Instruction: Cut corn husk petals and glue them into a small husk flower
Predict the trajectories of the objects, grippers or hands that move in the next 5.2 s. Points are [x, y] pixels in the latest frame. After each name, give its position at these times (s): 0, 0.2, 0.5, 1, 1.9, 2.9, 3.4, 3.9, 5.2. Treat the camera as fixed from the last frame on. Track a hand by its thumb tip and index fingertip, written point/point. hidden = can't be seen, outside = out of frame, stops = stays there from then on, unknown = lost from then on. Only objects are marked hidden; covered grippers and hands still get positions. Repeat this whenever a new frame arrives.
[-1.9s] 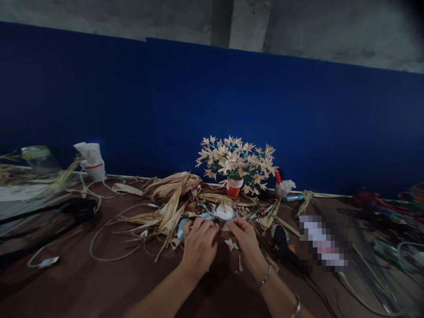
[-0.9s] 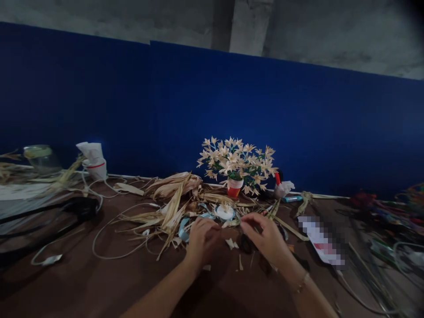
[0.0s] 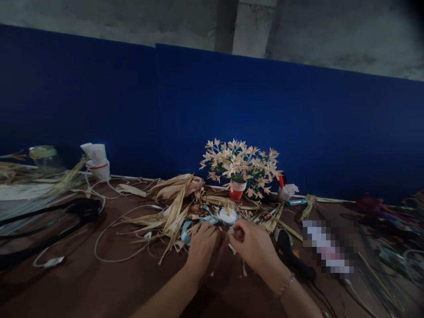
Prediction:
black hot glue gun: [288, 250] [288, 250] [285, 247] [237, 236] [235, 237] [235, 238] [244, 236] hidden [288, 246]
small corn husk flower: [223, 229] [223, 225] [222, 221] [218, 219] [218, 221] [218, 220] [224, 225] [221, 223] [226, 229]
corn husk petal: [233, 249] [233, 249] [233, 249] [233, 249] [233, 249] [233, 249] [233, 249] [233, 249] [229, 233]
left hand: [224, 236]/[225, 239] [221, 230]/[221, 234] [221, 228]/[221, 230] [218, 227]/[218, 229] [216, 228]/[217, 230] [217, 227]/[217, 230] [221, 231]/[220, 233] [218, 228]/[218, 231] [222, 236]/[223, 238]
right hand: [239, 232]/[238, 232] [275, 240]/[271, 230] [300, 261]/[294, 250] [239, 242]/[237, 241] [240, 253]/[229, 241] [240, 251]/[229, 241] [245, 246]/[243, 233] unknown

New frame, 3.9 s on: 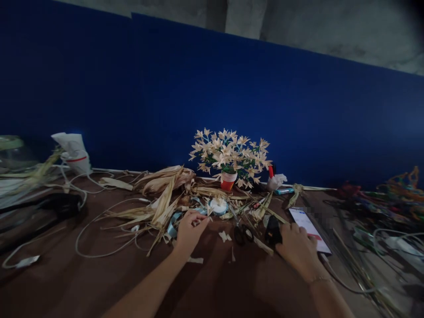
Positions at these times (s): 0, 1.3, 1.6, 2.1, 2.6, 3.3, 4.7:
black hot glue gun: hidden [273, 232] [273, 232] [273, 232] [273, 232] [273, 234] [224, 232]
corn husk petal: [223, 236] [217, 222] hidden hidden hidden hidden hidden
left hand: [207, 218]/[207, 221] [211, 225]/[212, 227] [210, 225]/[212, 228] [211, 226]/[213, 228] [212, 223]/[212, 225] [208, 217]/[209, 221] [208, 218]/[209, 222]

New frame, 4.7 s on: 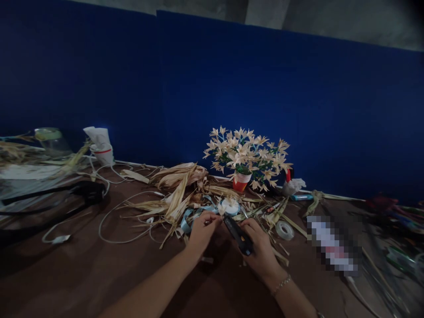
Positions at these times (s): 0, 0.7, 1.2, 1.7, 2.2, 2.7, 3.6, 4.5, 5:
black hot glue gun: [238, 235] [238, 235] [238, 236] [250, 235] [297, 233] [291, 237] stops
corn husk petal: [239, 237] [239, 237] [239, 237] [239, 237] [239, 237] [239, 237] hidden [221, 219] hidden
right hand: [242, 241]/[237, 237] [242, 240]/[238, 238] [242, 240]/[239, 240] [251, 239]/[252, 227] [300, 246]/[300, 234] [246, 234]/[239, 234] [242, 242]/[234, 239] [224, 226]/[224, 220] [231, 223]/[228, 225]

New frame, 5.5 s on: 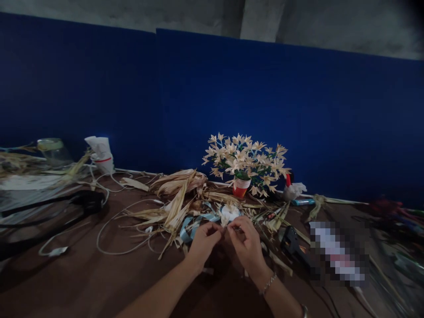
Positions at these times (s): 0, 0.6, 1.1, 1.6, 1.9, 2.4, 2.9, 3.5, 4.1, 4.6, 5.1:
small corn husk flower: [225, 224] [225, 224] [226, 222] [229, 227] [227, 228] [226, 229] [224, 227] [223, 227] [227, 232] stops
right hand: [233, 228]/[230, 231] [233, 227]/[231, 230] [235, 228]/[233, 225] [235, 226]/[235, 233] [233, 227]/[234, 234] [232, 228]/[233, 234] [230, 237]/[229, 237] [229, 239]/[229, 238] [235, 234]/[234, 238] [236, 236]/[236, 241] [236, 236]/[236, 242]

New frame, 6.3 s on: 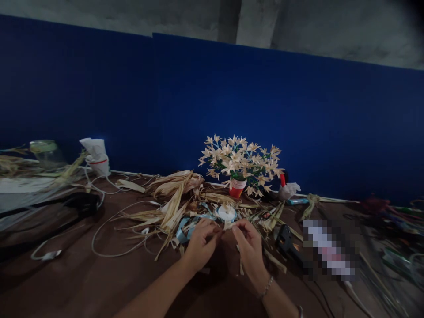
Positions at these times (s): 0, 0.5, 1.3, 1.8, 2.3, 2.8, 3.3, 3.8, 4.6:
black hot glue gun: [286, 242] [286, 242] [256, 226] [243, 228] [250, 224] [250, 225] [250, 225] [246, 229] [237, 228]
small corn husk flower: [228, 225] [219, 223] [220, 224] [226, 224] [224, 227] stops
left hand: [221, 231]/[224, 238] [218, 225]/[219, 229] [218, 225]/[221, 227] [226, 233]/[225, 234] [222, 231]/[224, 234] [221, 236]/[220, 241] [221, 234]/[222, 240] [224, 234]/[222, 231] [219, 235]/[225, 231]
right hand: [234, 227]/[233, 232] [293, 236]/[288, 231] [241, 228]/[243, 225] [232, 227]/[233, 223] [235, 224]/[234, 225] [231, 227]/[231, 228] [235, 226]/[233, 227] [234, 227]/[234, 226] [230, 230]/[233, 227]

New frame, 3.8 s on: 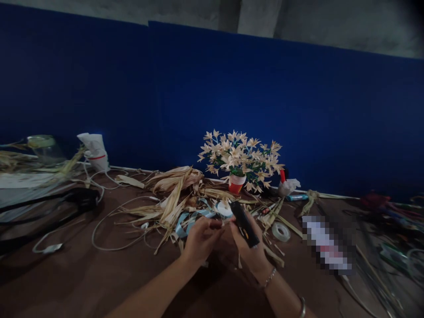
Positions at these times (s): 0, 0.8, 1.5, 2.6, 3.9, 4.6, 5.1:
black hot glue gun: [244, 224] [236, 223] [249, 222] [245, 222] [232, 231] stops
small corn husk flower: [224, 223] [223, 223] [219, 217] [223, 222] [213, 214] stops
left hand: [223, 229]/[221, 227] [218, 230]/[224, 226] [217, 222]/[218, 222] [223, 227]/[221, 230] [214, 218]/[213, 222] stops
right hand: [232, 223]/[233, 222] [229, 226]/[231, 222] [235, 221]/[238, 218] [227, 226]/[229, 224] [230, 235]/[231, 235] stops

